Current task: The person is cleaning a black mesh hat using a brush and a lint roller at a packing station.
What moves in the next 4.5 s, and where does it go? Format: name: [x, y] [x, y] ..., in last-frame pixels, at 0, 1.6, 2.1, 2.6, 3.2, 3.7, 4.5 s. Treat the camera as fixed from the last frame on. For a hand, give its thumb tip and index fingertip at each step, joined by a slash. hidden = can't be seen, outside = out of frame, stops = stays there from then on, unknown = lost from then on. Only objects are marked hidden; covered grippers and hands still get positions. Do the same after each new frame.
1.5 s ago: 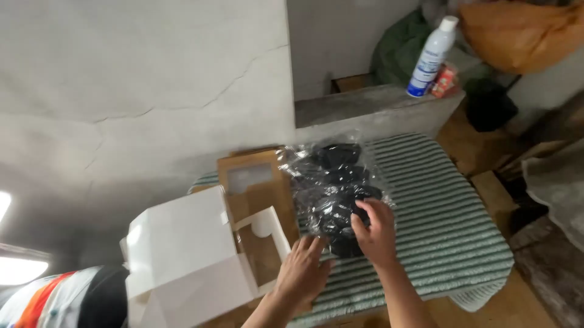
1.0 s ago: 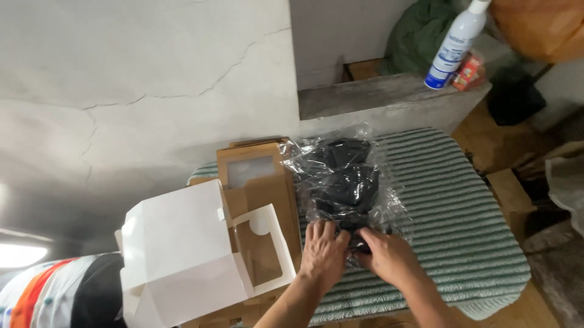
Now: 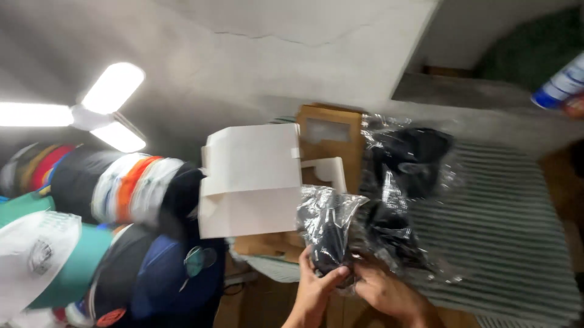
black mesh cap: [330, 244] hidden outside outside outside outside outside
clear plastic bag: [330, 228] hidden hidden outside outside outside outside
black cap in plastic wrap: [394, 232] [371, 190] hidden hidden hidden hidden hidden
right hand: [351, 279]/[335, 259] [403, 206]/[417, 162] outside/[143, 313] outside outside outside outside

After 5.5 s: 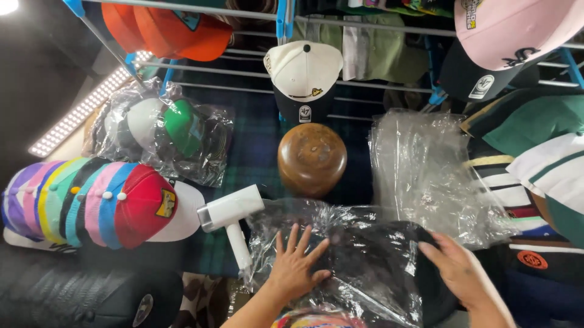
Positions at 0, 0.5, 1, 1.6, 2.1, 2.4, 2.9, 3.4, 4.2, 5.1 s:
black mesh cap: [392, 266] [478, 256] [338, 249] [328, 254] [317, 222] [314, 170] [313, 162] [313, 168] stops
clear plastic bag: [333, 260] [324, 251] [319, 238] stops
left hand: [330, 271]/[327, 239] [327, 249]/[320, 231] [308, 259]/[310, 235] [294, 254]/[298, 227] [293, 205]/[290, 177] [282, 150]/[288, 138] [294, 136]/[295, 127] [270, 171]/[270, 168] [277, 166]/[269, 155] [278, 300]/[276, 272]
right hand: [427, 245]/[435, 233] [543, 258]/[559, 251] [353, 299]/[350, 287] [344, 217]/[333, 211] [334, 180]/[323, 172] [330, 131]/[341, 128] [333, 130]/[327, 126] [355, 148]/[351, 147] [353, 161]/[355, 153] [328, 254]/[338, 227]

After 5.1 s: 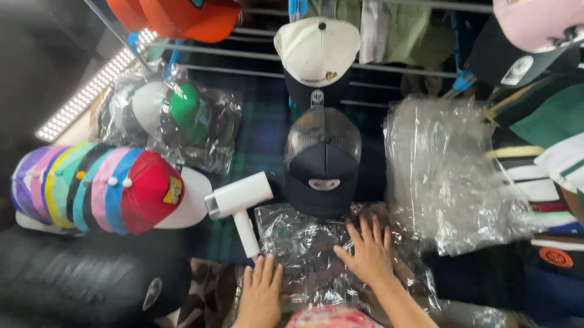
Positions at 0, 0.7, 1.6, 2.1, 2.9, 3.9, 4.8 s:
clear plastic bag: [333, 260] [341, 260] [357, 275] outside [383, 278] [479, 188] [449, 178]
left hand: [285, 294]/[283, 266] [303, 271]/[300, 242] [306, 303]/[311, 268] [397, 256]/[396, 227] [296, 253]/[308, 219] [544, 162]/[541, 109] [492, 154]/[488, 129]
right hand: [337, 249]/[348, 222] [375, 301]/[377, 312] outside outside outside [546, 260]/[554, 260] [439, 186]/[469, 161]

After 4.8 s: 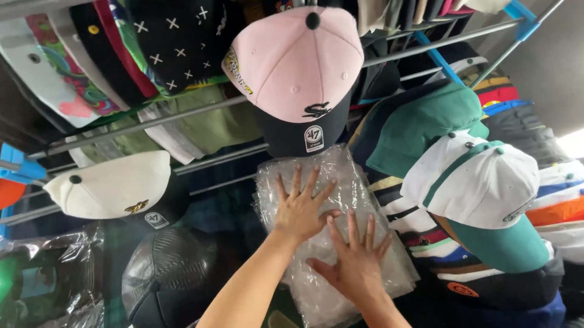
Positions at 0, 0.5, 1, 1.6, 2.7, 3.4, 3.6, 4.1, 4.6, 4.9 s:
black mesh cap: [173, 281] [173, 281] [173, 281] [173, 281] [173, 281] [173, 281] [173, 281] [173, 281] [181, 286] [185, 317]
left hand: [342, 212]/[336, 180] [330, 210]/[330, 186] [332, 207]/[331, 189] [318, 203]/[320, 190] [346, 275]/[327, 237] [330, 204]/[318, 172] [326, 201]/[316, 175] [317, 216]/[307, 189] [110, 291]/[126, 277] [114, 318]/[138, 296]
right hand: [309, 262]/[332, 219] [311, 249]/[327, 218] [309, 247]/[330, 216] [333, 241]/[338, 221] [306, 216]/[307, 172] [322, 260]/[345, 226] [326, 255]/[342, 225] [338, 259]/[348, 231] [176, 278]/[199, 258] [146, 308]/[192, 285]

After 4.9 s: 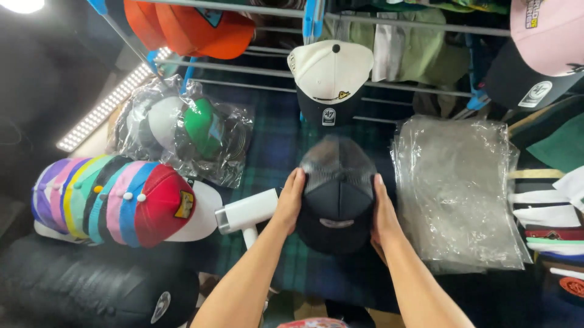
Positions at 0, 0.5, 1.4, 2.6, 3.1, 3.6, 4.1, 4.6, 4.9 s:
black mesh cap: [336, 194] [329, 234] [326, 228] [327, 221] stops
wooden brush: [391, 256] [391, 256] [391, 256] [332, 218] [325, 214] [362, 183] [330, 213] [327, 216] [326, 217]
left hand: [300, 167]/[298, 165] [287, 232]/[285, 220] [293, 260]/[296, 262] [344, 261]/[353, 249] [341, 259]/[356, 245] [344, 259]/[357, 247] [344, 259]/[356, 248] [340, 261]/[357, 248] [339, 262]/[356, 246]
right hand: [368, 159]/[366, 168] [375, 236]/[358, 224] [367, 265]/[369, 262] [365, 226]/[354, 203] [360, 234]/[352, 210] [377, 191]/[376, 183] [364, 228]/[358, 204] [360, 230]/[353, 208] [361, 230]/[353, 207]

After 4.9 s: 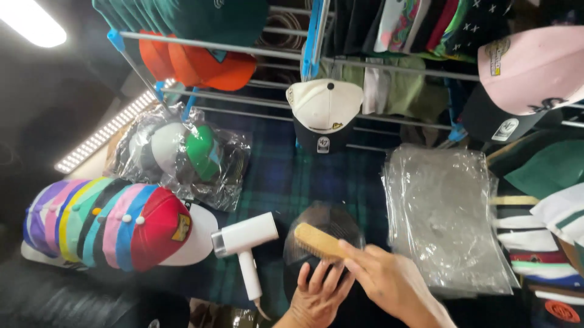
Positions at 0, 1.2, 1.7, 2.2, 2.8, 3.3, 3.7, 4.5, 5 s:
wooden brush: [323, 243] [379, 264] [370, 240] [381, 258] [359, 217] [365, 218] [379, 241] [331, 233] [326, 196]
left hand: [336, 290]/[353, 273] [335, 288]/[353, 273] [333, 288]/[353, 276] [335, 290]/[353, 276] [335, 287]/[353, 275] [336, 286]/[353, 275] [333, 289]/[353, 275] [316, 248]/[317, 231] [310, 205]/[308, 204]
right hand: [357, 257]/[349, 234] [382, 289]/[379, 285] [376, 272]/[373, 263] [384, 286]/[384, 281] [370, 221]/[369, 224] [381, 229]/[376, 232] [392, 267]/[380, 272] [328, 281]/[331, 258] [326, 279]/[318, 271]

